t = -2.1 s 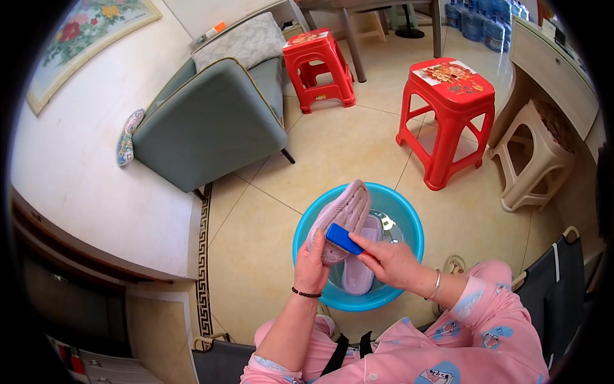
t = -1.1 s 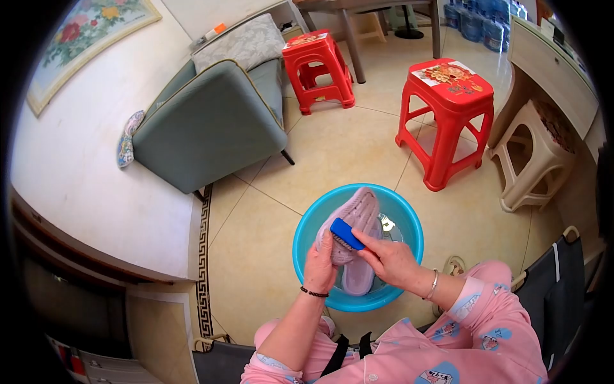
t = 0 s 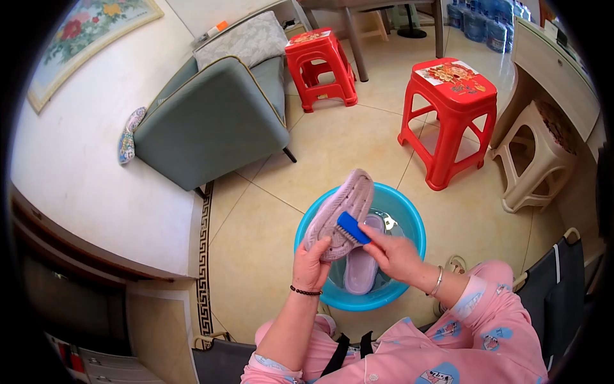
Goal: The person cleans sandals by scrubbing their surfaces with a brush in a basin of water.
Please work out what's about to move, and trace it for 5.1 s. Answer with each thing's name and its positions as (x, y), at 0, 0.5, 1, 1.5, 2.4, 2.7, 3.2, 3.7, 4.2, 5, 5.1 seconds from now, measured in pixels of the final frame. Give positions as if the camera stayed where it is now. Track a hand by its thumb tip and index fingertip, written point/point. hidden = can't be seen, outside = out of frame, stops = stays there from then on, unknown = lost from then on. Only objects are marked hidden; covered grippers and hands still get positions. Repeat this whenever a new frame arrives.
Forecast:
lilac slide sandal: (341, 214) (343, 213) (343, 212) (341, 213) (340, 218) (339, 218) (346, 221) (347, 224) (348, 227) (344, 220) (345, 219)
blue scrub brush with red handle: (356, 231) (356, 228) (366, 216) (374, 207) (367, 214) (369, 208) (373, 206) (382, 197) (384, 196) (369, 209) (375, 202)
left hand: (327, 238)/(327, 220) (321, 237)/(324, 218) (318, 236)/(323, 218) (315, 234)/(320, 218) (304, 230)/(314, 218) (304, 230)/(314, 218) (314, 231)/(323, 219) (322, 235)/(327, 221) (333, 242)/(335, 229) (338, 247)/(338, 231) (337, 247)/(337, 232)
right hand: (365, 251)/(359, 228) (368, 247)/(363, 222) (378, 231)/(378, 207) (381, 225)/(381, 205) (376, 231)/(374, 209) (379, 226)/(378, 204) (380, 222)/(383, 202) (385, 212)/(388, 196) (387, 211)/(389, 200) (376, 227)/(378, 211) (380, 219)/(383, 205)

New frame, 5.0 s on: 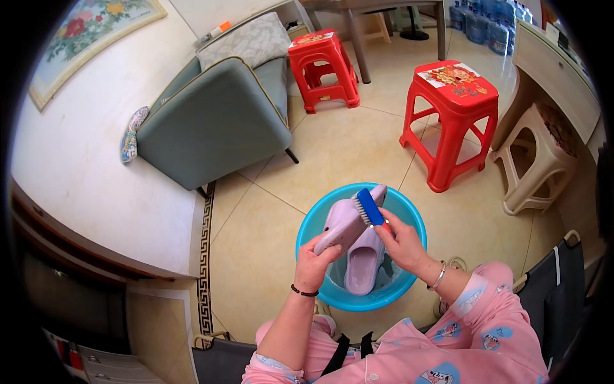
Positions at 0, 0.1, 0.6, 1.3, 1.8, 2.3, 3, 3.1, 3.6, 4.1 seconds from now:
lilac slide sandal: (345, 221) (346, 219) (345, 220) (352, 221) (357, 227) (359, 228) (356, 229) (357, 228) (348, 227) (361, 229)
blue scrub brush with red handle: (370, 210) (376, 203) (372, 211) (355, 236) (348, 247) (348, 248) (348, 248) (352, 241) (346, 254) (353, 239)
left hand: (339, 247)/(339, 232) (338, 247)/(338, 232) (322, 241)/(324, 224) (309, 227)/(326, 218) (317, 228)/(337, 222) (315, 229)/(340, 225) (315, 231)/(341, 231) (318, 229)/(343, 228) (306, 228)/(339, 223) (334, 238)/(344, 227)
right hand: (377, 228)/(379, 211) (381, 220)/(384, 206) (378, 229)/(381, 213) (363, 255)/(363, 230) (360, 265)/(356, 240) (361, 265)/(358, 238) (359, 268)/(356, 241) (361, 259)/(359, 232) (358, 272)/(356, 246) (364, 257)/(363, 230)

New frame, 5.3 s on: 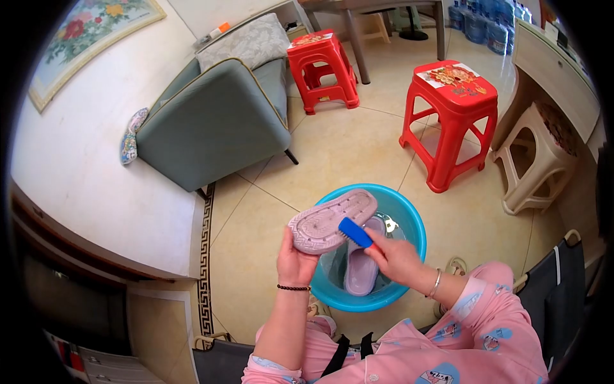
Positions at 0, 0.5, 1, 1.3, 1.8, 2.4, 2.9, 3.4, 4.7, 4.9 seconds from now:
lilac slide sandal: (332, 221) (332, 220) (354, 229) (355, 229) (360, 236) (351, 237) (352, 235) (348, 229) (341, 225) (357, 230)
blue scrub brush with red handle: (358, 235) (371, 217) (351, 241) (349, 245) (357, 233) (351, 242) (354, 239) (347, 245) (346, 250) (352, 237)
left hand: (288, 227)/(307, 215) (302, 233)/(305, 218) (323, 232)/(334, 223) (318, 231)/(331, 223) (337, 241)/(341, 226) (320, 233)/(333, 229) (326, 233)/(338, 230) (308, 231)/(322, 224) (306, 231)/(319, 226) (321, 235)/(335, 230)
right hand: (367, 253)/(366, 230) (377, 235)/(379, 215) (361, 259)/(360, 232) (362, 259)/(360, 233) (366, 249)/(365, 224) (362, 259)/(360, 233) (362, 258)/(362, 233) (358, 265)/(355, 239) (357, 269)/(354, 243) (361, 257)/(360, 231)

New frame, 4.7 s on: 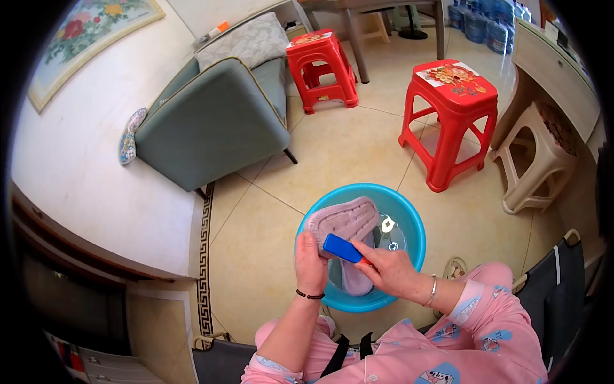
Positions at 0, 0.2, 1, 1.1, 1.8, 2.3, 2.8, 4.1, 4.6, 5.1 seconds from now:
lilac slide sandal: (342, 225) (357, 230) (353, 229) (347, 227) (361, 233) (355, 234) (351, 235) (342, 225) stops
blue scrub brush with red handle: (346, 251) (353, 237) (349, 244) (347, 250) (356, 232) (366, 216) (354, 236) (365, 219) (367, 218) (353, 242)
left hand: (306, 231)/(319, 226) (321, 235)/(335, 230) (316, 232)/(330, 227) (311, 232)/(324, 227) (339, 242)/(339, 228) (341, 245)/(337, 226) (341, 243)/(333, 231) (347, 247)/(341, 235) stops
right hand: (357, 269)/(354, 243) (362, 257)/(360, 231) (361, 260)/(359, 233) (359, 268)/(356, 242) (365, 253)/(364, 226) (374, 236)/(375, 211) (364, 255)/(364, 226) (373, 240)/(374, 218) (374, 237)/(374, 217) (365, 259)/(365, 231)

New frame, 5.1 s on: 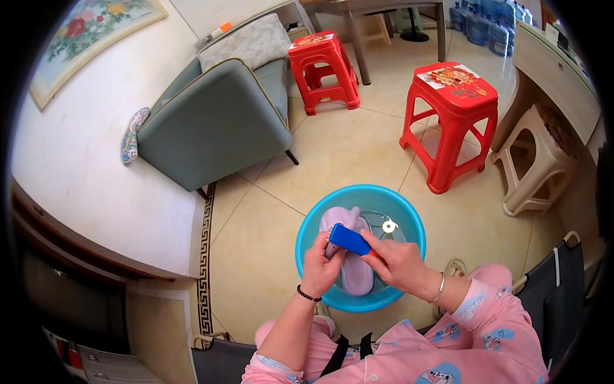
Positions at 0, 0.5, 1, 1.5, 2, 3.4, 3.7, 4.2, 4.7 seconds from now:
blue scrub brush with red handle: (353, 242) (370, 214) (356, 234) (371, 212) (364, 223) (375, 209) (370, 214) (361, 227) (366, 218)
right hand: (365, 259)/(365, 231) (378, 232)/(376, 218) (368, 252)/(366, 226) (379, 230)/(378, 214) (371, 242)/(373, 220) (382, 224)/(382, 215) (377, 230)/(378, 219) (368, 247)/(367, 227) (374, 235)/(373, 221)

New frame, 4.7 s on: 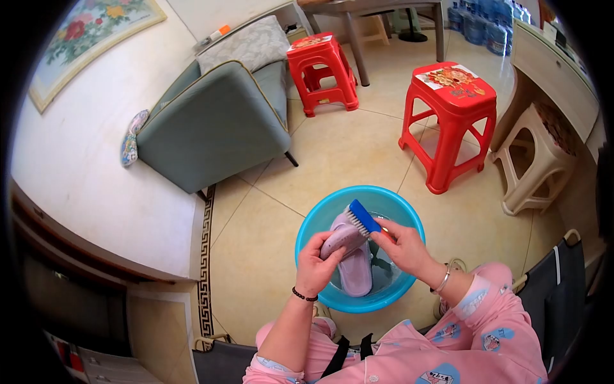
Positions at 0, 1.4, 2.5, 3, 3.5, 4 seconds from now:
blue scrub brush with red handle: (366, 219) (365, 220) (358, 233) (349, 253) (351, 248) (352, 245)
left hand: (344, 250)/(340, 236) (339, 245)/(334, 226) (345, 250)/(334, 230) (344, 251)/(335, 229) (336, 249)/(326, 223) (332, 250)/(323, 222)
right hand: (373, 236)/(373, 221) (373, 237)/(373, 224) (365, 254)/(368, 226) (358, 270)/(357, 245) (360, 266)/(358, 240) (362, 261)/(361, 233)

